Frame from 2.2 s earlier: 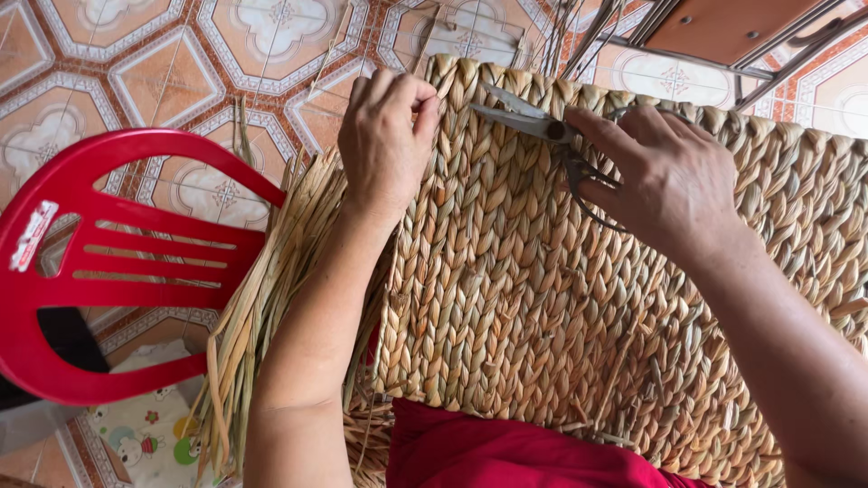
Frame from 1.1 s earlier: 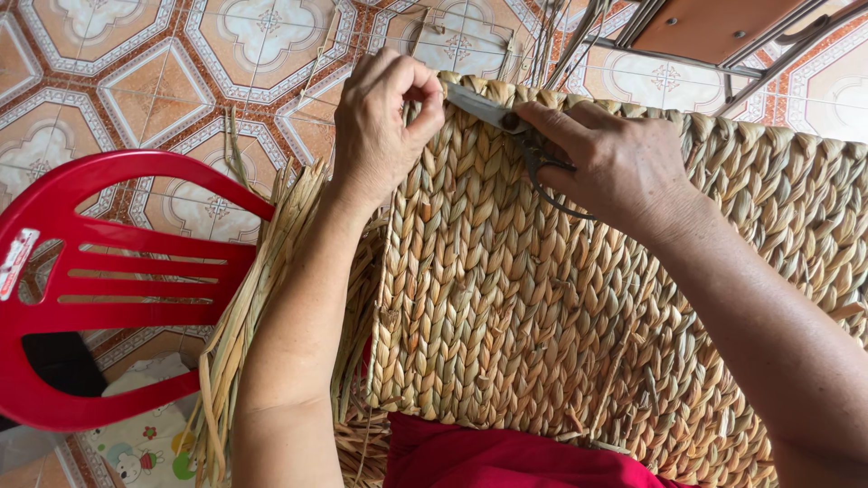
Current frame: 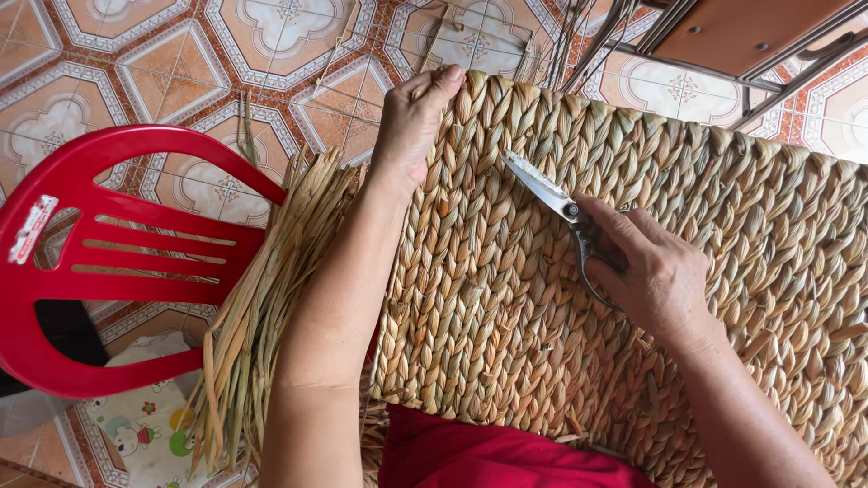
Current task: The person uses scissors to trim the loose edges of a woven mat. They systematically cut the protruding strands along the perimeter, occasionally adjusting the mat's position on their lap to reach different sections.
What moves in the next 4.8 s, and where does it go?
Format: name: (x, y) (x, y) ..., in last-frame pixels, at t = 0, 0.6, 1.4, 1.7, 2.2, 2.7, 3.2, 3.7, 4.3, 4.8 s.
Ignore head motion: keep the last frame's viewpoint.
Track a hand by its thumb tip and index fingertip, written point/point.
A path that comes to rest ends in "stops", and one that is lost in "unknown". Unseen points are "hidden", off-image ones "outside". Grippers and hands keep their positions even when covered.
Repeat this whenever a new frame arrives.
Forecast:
metal scissors: (572, 211) (581, 214) (517, 191) (576, 201) (530, 243) (527, 244) (554, 222) (556, 231) (571, 254) (535, 241)
woven straw mat: (644, 287) (621, 277) (621, 277) (621, 277) (621, 277) (621, 277) (626, 284) (628, 289) (603, 274) (603, 274)
left hand: (458, 77)/(461, 81) (438, 102)/(440, 89) (453, 139)/(451, 136) (395, 136)/(409, 137) (445, 207)/(435, 201) (399, 162)/(388, 136) (453, 162)/(454, 158) (464, 167)/(463, 155) (474, 242)/(467, 219) (459, 193)/(460, 198)
right hand: (586, 264)/(585, 200) (597, 261)/(593, 201) (541, 241)/(524, 181) (587, 250)/(589, 195) (552, 288)/(543, 231) (543, 277)/(531, 233) (580, 269)/(559, 219) (585, 262)/(540, 223) (589, 299)/(583, 241) (563, 290)/(546, 237)

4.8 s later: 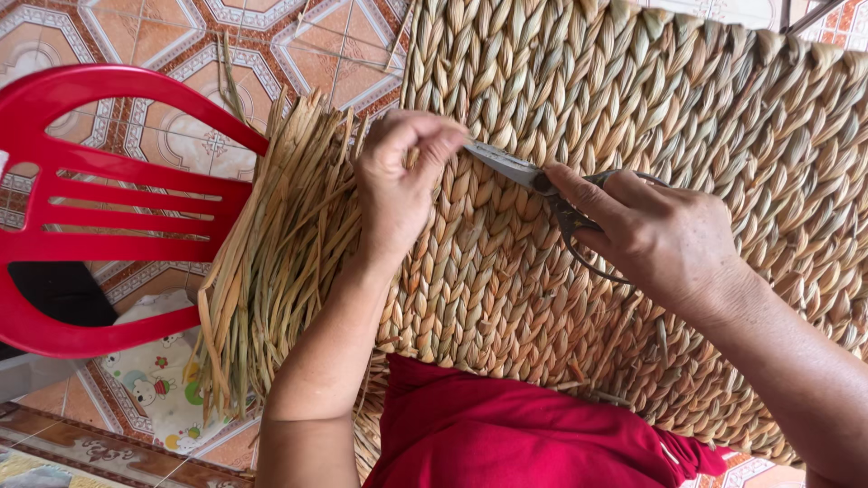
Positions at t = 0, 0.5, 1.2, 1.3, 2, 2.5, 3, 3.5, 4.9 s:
metal scissors: (542, 182) (596, 239) (569, 236) (581, 239) (538, 270) (535, 278) (489, 283) (514, 281) (497, 285)
woven straw mat: (631, 217) (631, 217) (631, 217) (631, 217) (631, 217) (631, 217) (631, 217) (595, 206) (591, 212)
left hand: (456, 130)/(457, 136) (484, 223)/(467, 211) (451, 169)/(449, 167) (434, 188)/(434, 188) (474, 231)/(464, 230) (408, 249)/(399, 226) (397, 259)/(388, 257) (406, 271)/(410, 271) (404, 265)/(404, 260)
right hand: (574, 235)/(555, 176) (620, 279)/(610, 225) (595, 272)/(573, 231) (603, 281)/(589, 233) (564, 315)/(543, 261) (565, 319)/(542, 264) (520, 324)/(493, 272) (540, 323)/(519, 268) (534, 326)/(499, 269)

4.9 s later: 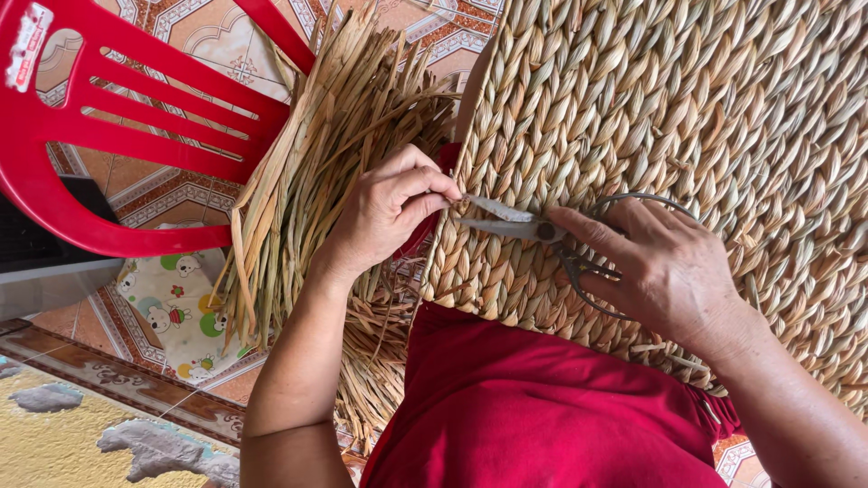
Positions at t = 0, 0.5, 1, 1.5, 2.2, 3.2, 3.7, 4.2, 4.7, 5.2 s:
metal scissors: (547, 232) (524, 230) (516, 229) (516, 229) (628, 212) (568, 291) (509, 304) (568, 319) (607, 311) (653, 314)
woven straw mat: (675, 152) (675, 152) (675, 152) (675, 152) (674, 151) (650, 169) stops
left hand: (450, 199)/(452, 193) (456, 199)/(455, 194) (451, 196)/(453, 190) (452, 197)/(454, 190) (432, 197)/(437, 215) (460, 275)/(446, 263) (425, 251)/(426, 249) (476, 304)/(466, 297) (432, 238)/(430, 215) (560, 271)/(560, 268)
right hand: (579, 280)/(554, 212) (556, 286)/(529, 216) (545, 284)/(523, 210) (545, 276)/(524, 213) (643, 262)/(643, 206) (600, 329)/(574, 274) (551, 340)/(512, 292) (609, 358)/(573, 301) (638, 332)/(613, 292) (675, 359)/(665, 297)

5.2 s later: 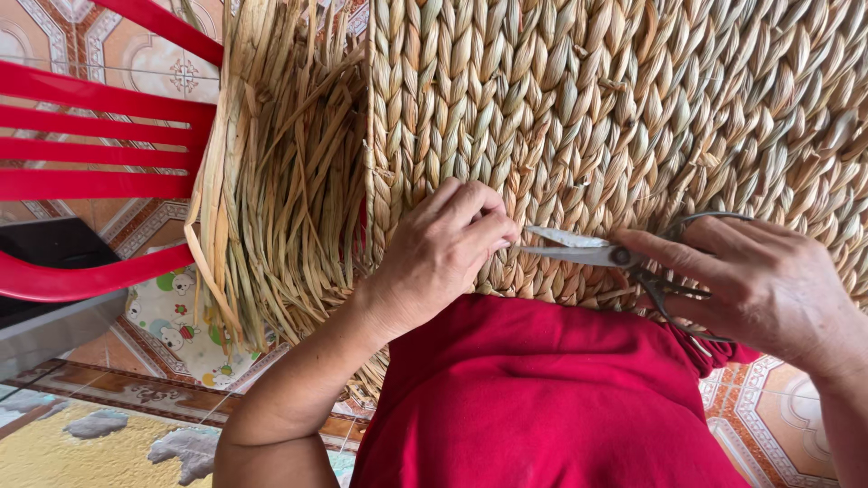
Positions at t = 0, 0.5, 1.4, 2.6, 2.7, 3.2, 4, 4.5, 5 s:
metal scissors: (620, 256) (584, 266) (617, 211) (614, 160) (612, 167) (738, 135) (643, 181) (709, 163) (739, 147)
left hand: (508, 235)/(506, 232) (508, 252)/(501, 242) (518, 172)/(502, 173) (530, 115)/(519, 115) (519, 83)/(509, 93) (615, 86)/(601, 84) (560, 157)/(549, 152) (458, 54)/(450, 40) (626, 39)/(642, 33)
right hand: (652, 298)/(626, 236) (620, 308)/(585, 244) (636, 263)/(631, 190) (650, 221)/(629, 144) (653, 227)/(629, 154) (733, 198)/(763, 118) (677, 233)/(658, 161) (724, 217)/(729, 158) (740, 201)/(762, 132)

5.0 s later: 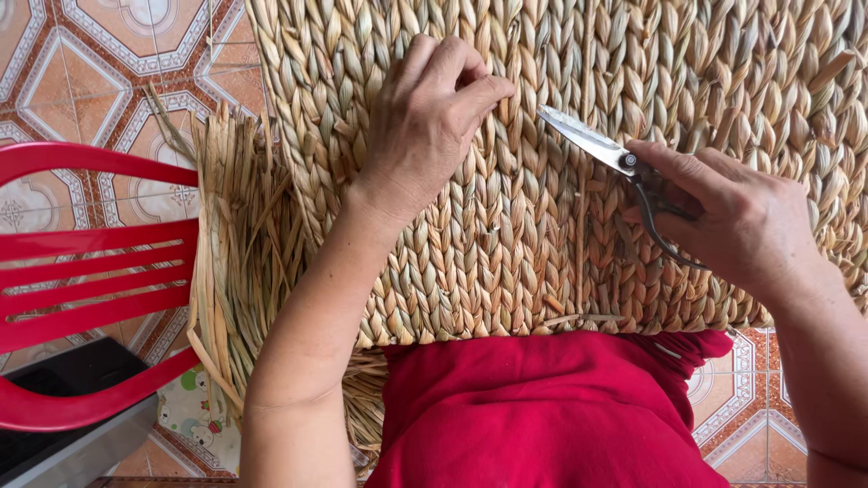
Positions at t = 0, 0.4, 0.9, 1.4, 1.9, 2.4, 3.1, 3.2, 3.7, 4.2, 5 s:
metal scissors: (628, 161) (626, 162) (600, 167) (586, 171) (613, 224) (568, 263) (684, 225) (676, 232) (666, 248) (650, 251) (722, 237)
left hand: (496, 98)/(504, 92) (484, 73)/(493, 78) (495, 95)/(489, 105) (481, 51)/(476, 58) (473, 220)/(488, 212) (470, 243)/(478, 240) (516, 193)/(531, 183) (556, 204)/(574, 188) (570, 214)/(555, 201) (542, 148)/(531, 153) (409, 192)/(376, 159)
right hand: (646, 207)/(639, 147) (646, 209)/(641, 146) (628, 221)/(614, 151) (620, 229)/(595, 162) (637, 267)/(619, 203) (606, 312)/(562, 242) (691, 275)/(692, 203) (693, 278)/(688, 212) (697, 285)/(674, 226) (691, 303)/(661, 242) (711, 285)/(727, 226)

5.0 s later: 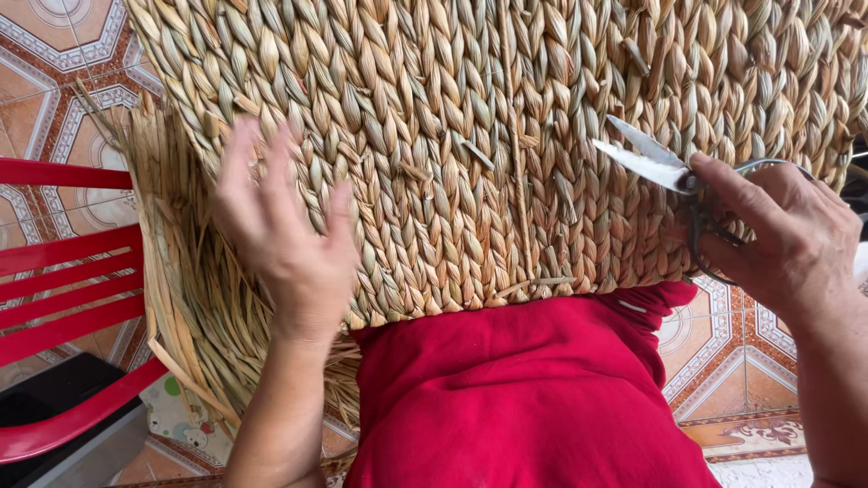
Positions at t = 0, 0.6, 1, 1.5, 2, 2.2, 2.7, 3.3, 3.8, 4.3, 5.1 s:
metal scissors: (688, 182) (618, 231) (613, 174) (626, 171) (639, 205) (653, 190) (638, 198) (617, 160) (613, 158) (639, 184) (634, 202)
woven straw mat: (491, 108) (470, 83) (462, 58) (471, 65) stops
left hand: (338, 177)/(286, 145) (193, 190)/(199, 181) (173, 143)/(139, 104) (511, 233)/(506, 187) (478, 155)/(470, 139) (529, 225)/(526, 178) (516, 164)/(526, 140) (524, 130)/(524, 121) (485, 87)/(489, 84) (535, 180)/(507, 162) (512, 170)/(501, 163)
right hand: (682, 234)/(691, 170) (630, 271)/(626, 219) (621, 235)/(624, 153) (638, 223)/(634, 144) (668, 251)/(649, 186) (669, 242)/(660, 172) (664, 244)/(648, 178) (642, 217)/(627, 141) (640, 217)/(628, 147) (666, 241)/(650, 169) (662, 260)/(643, 188)

